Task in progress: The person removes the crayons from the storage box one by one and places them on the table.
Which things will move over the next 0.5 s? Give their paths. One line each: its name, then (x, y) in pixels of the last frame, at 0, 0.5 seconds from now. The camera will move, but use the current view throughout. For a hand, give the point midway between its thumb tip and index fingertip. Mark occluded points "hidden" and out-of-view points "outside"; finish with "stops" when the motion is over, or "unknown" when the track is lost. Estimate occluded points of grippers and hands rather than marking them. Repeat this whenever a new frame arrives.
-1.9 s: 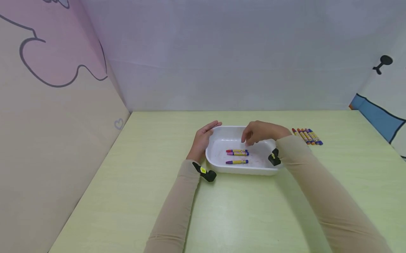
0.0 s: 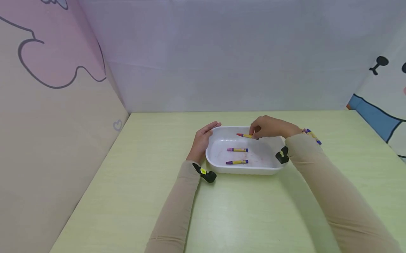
red crayon with yellow wrapper: (247, 136) (278, 119)
right hand: (252, 137) (280, 123)

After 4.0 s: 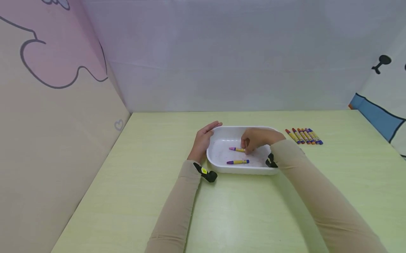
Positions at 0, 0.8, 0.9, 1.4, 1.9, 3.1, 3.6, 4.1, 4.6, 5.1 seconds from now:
pink crayon with yellow wrapper: (239, 150) (266, 121) (272, 120) (288, 131) (287, 135) hidden (289, 136) stops
purple crayon with yellow wrapper: (238, 162) (238, 162) (238, 162) (238, 162) (238, 162) (238, 162) (238, 162) (238, 162) (238, 153) (254, 128)
right hand: (245, 151) (270, 125) (276, 124) (291, 134) (291, 140) (251, 144) (245, 160) (243, 163) (245, 154) (260, 132)

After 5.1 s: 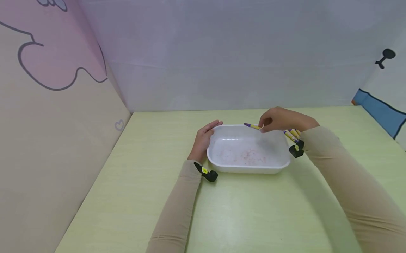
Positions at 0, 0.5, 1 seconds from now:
purple crayon with yellow wrapper: (254, 126) (294, 114) hidden
right hand: (260, 130) (296, 119) unknown

